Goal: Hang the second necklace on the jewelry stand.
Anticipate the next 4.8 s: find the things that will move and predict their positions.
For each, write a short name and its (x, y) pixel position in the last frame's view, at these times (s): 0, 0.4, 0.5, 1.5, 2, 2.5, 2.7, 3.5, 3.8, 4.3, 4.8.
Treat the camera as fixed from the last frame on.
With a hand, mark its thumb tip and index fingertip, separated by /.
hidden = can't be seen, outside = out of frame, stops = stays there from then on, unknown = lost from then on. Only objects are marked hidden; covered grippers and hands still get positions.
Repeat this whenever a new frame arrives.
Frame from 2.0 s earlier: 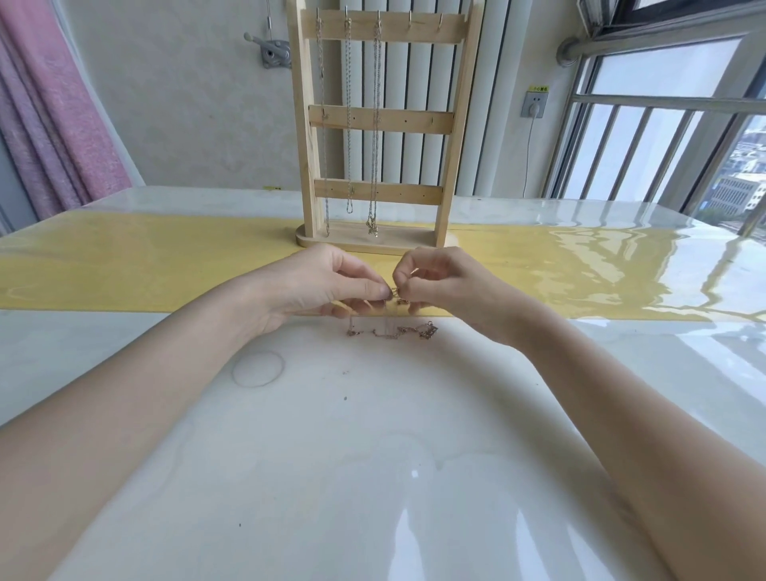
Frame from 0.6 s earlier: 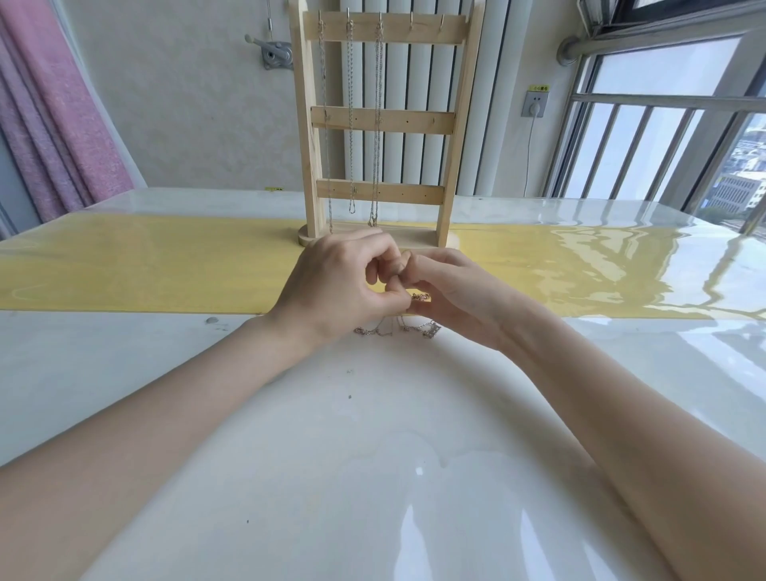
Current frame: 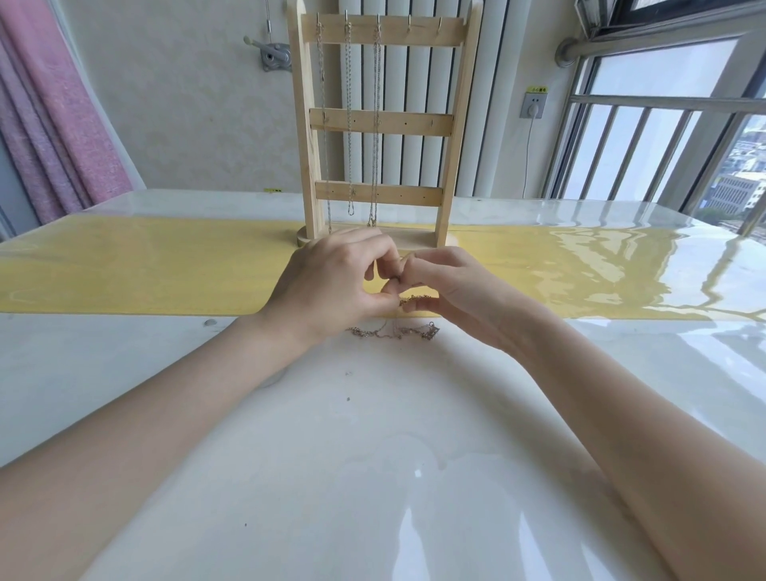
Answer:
thin necklace with letter pendant: (394, 326) (389, 323) (386, 323) (386, 315) (389, 310) (384, 308) (386, 308) (385, 309) (386, 312) (376, 299) (379, 305)
left hand: (395, 278)/(390, 277) (393, 289)/(387, 285) (393, 290)/(385, 289) (395, 278)/(380, 277) (391, 267)/(389, 275) (384, 254)/(378, 260) (390, 253)/(385, 262) (386, 259)/(382, 265) (389, 265)/(385, 267) (383, 251)/(371, 250) (384, 257)/(374, 261)
right hand: (392, 283)/(392, 292) (388, 282)/(391, 293) (387, 281)/(392, 292) (386, 271)/(388, 280) (381, 275)/(390, 291) (383, 262)/(382, 267) (386, 261)/(390, 273) (385, 259)/(392, 275) (385, 267)/(391, 277) (393, 242)/(392, 250) (377, 267)/(383, 276)

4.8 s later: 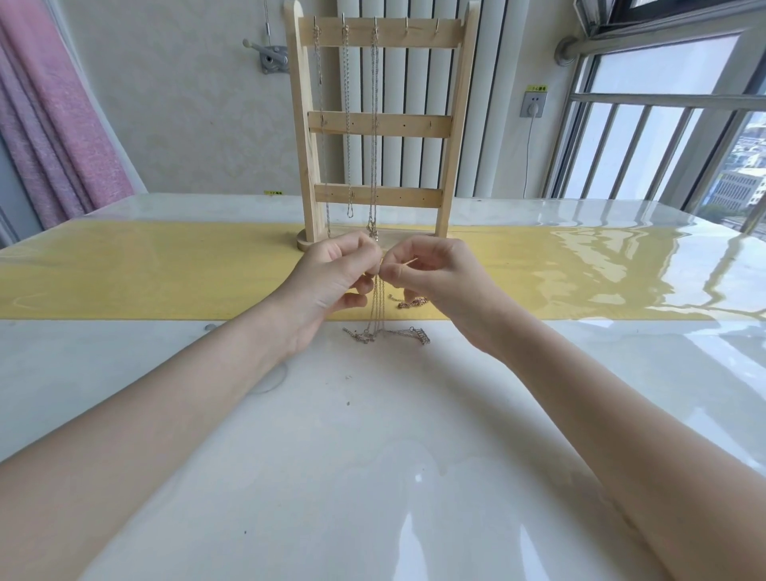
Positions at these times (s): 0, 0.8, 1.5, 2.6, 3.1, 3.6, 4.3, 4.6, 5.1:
thin necklace with letter pendant: (378, 309) (383, 305) (382, 307) (396, 321) stops
left hand: (383, 260)/(372, 265) (362, 251)/(352, 247) (370, 260)/(356, 253) (389, 284)/(391, 276) (404, 289)/(404, 294) (401, 289)/(397, 296) (400, 287)/(394, 295) (402, 302)/(388, 302) (403, 291)/(390, 297)
right hand: (376, 270)/(382, 280) (416, 250)/(415, 260) (386, 257)/(386, 271) (392, 289)/(395, 292) (402, 279)/(406, 286) (398, 289)/(404, 289) (395, 288)/(402, 294) (399, 302)/(413, 293) (399, 304)/(405, 278)

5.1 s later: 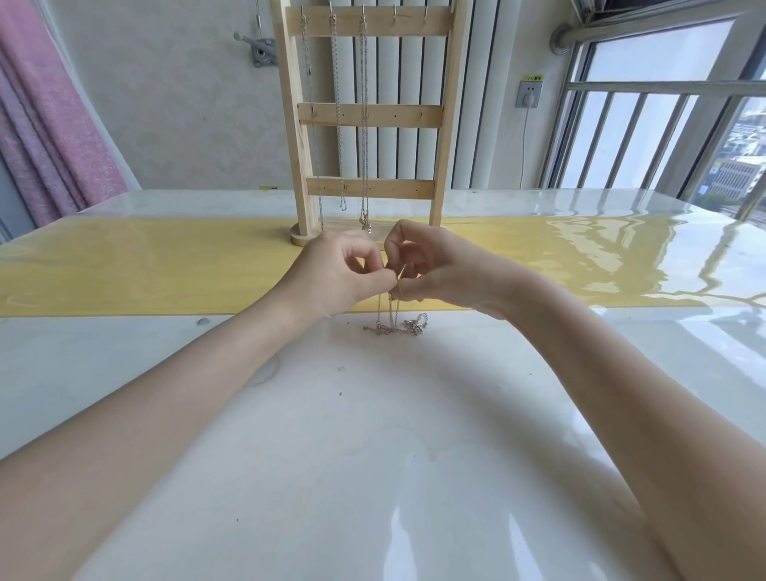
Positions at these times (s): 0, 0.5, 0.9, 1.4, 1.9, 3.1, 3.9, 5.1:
thin necklace with letter pendant: (393, 313) (394, 308) (396, 302) (396, 300) (387, 288) (371, 289) (366, 276) (381, 288)
left hand: (395, 282)/(382, 288) (387, 265)/(391, 278) (391, 266)/(387, 272) (397, 276)/(391, 276) (384, 284)/(372, 292) (370, 235)/(367, 245) (359, 255)/(356, 260) (367, 268)/(355, 265)
right hand: (391, 295)/(396, 269) (392, 267)/(406, 244) (398, 257)/(410, 236) (400, 255)/(413, 235) (409, 237)/(429, 216) (407, 246)/(419, 231) (402, 241)/(416, 226) (428, 214)/(437, 223)

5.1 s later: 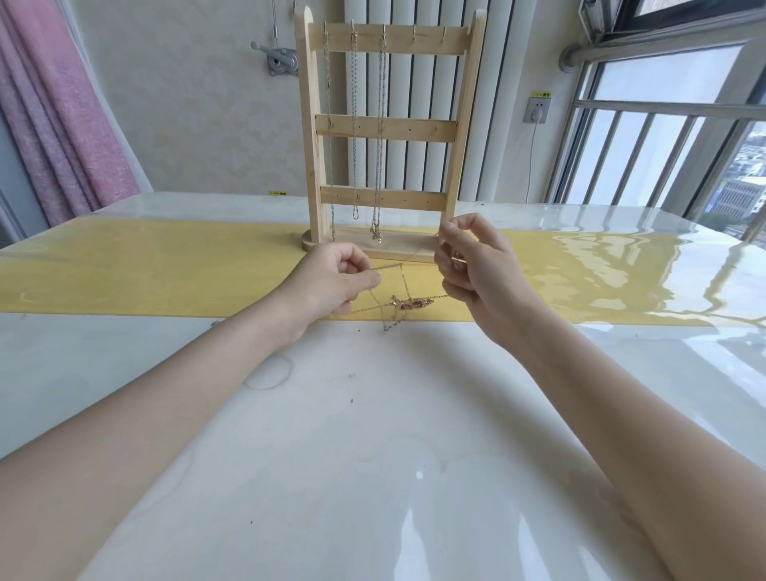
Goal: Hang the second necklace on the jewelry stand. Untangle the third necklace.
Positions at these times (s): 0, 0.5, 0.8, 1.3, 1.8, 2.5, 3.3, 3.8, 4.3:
thin necklace with letter pendant: (393, 297) (407, 290) (403, 268) (399, 278) (400, 285) (378, 298) (397, 291) (430, 181) (414, 109)
left hand: (379, 277)/(368, 274) (323, 272)/(348, 270) (349, 247)/(365, 208) (377, 255)/(360, 181) (376, 270)/(367, 201) (382, 242)/(391, 159) (380, 155)/(413, 199) (405, 77)/(423, 104) (393, 27)/(413, 48)
right hand: (441, 227)/(450, 236) (454, 225)/(463, 233) (451, 238)/(462, 239) (441, 230)/(448, 232) (452, 212)/(444, 202) (404, 282)/(402, 240) (419, 177)/(409, 189) (404, 68)/(400, 78) outside/(417, 8)

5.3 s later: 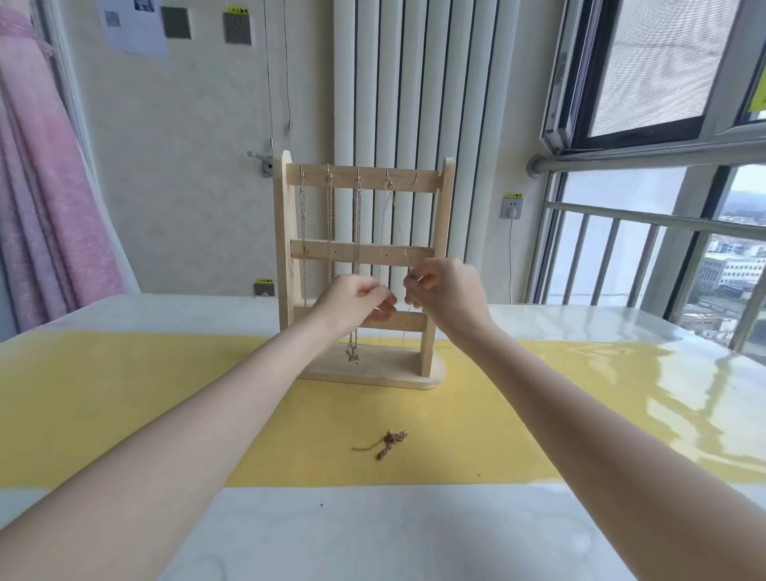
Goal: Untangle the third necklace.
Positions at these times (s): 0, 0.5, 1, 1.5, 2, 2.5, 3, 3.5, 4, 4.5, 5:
gold chain with reddish charms: (387, 443) (387, 443) (397, 433) (390, 429) (387, 448) (386, 446) (398, 449) (406, 440) (406, 432) (424, 433) (403, 434)
left hand: (383, 285)/(395, 302) (375, 340)/(384, 355) (395, 443)/(393, 444) (378, 413)/(381, 422) (387, 430)/(389, 429) (382, 417)/(386, 415) (397, 430)/(398, 423) (388, 438)/(393, 433) (377, 437)/(373, 425) (368, 432)/(379, 426) (391, 429)/(400, 428)
right hand: (410, 280)/(403, 290) (398, 360)/(391, 367) (400, 422)/(392, 425) (400, 426)/(397, 437) (397, 432)/(390, 441) (392, 424)/(390, 449) (407, 426)/(411, 439) (409, 416)/(407, 424) (420, 400)/(416, 409) (427, 395)/(421, 404) (425, 376)/(420, 382)

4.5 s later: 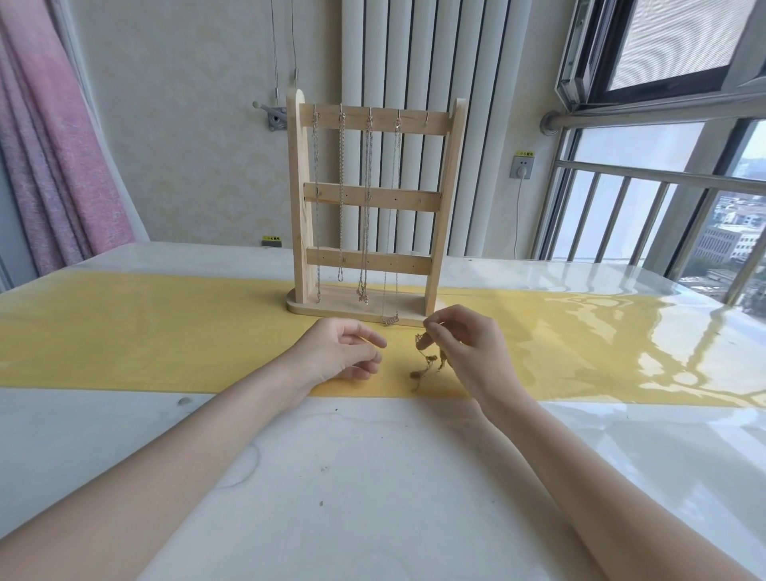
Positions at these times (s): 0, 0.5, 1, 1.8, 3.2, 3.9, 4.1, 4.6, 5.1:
gold chain with reddish charms: (426, 358) (408, 355) (405, 372) (391, 366) (389, 367) (394, 357) (405, 366) (401, 363) (405, 368)
left hand: (376, 354)/(386, 348) (397, 350)/(405, 348) (393, 356)/(393, 339) (396, 342)/(396, 346) (394, 346)/(383, 333) (395, 345)/(394, 327) (401, 345)/(406, 336) (400, 331)/(400, 331) (407, 346)/(405, 348)
right hand: (431, 324)/(425, 331) (429, 304)/(425, 308) (395, 353)/(392, 357) (389, 356)/(396, 361) (393, 344)/(389, 348) (409, 339)/(413, 347) (413, 333)/(416, 341) (400, 339)/(406, 339) (409, 349)/(415, 337)

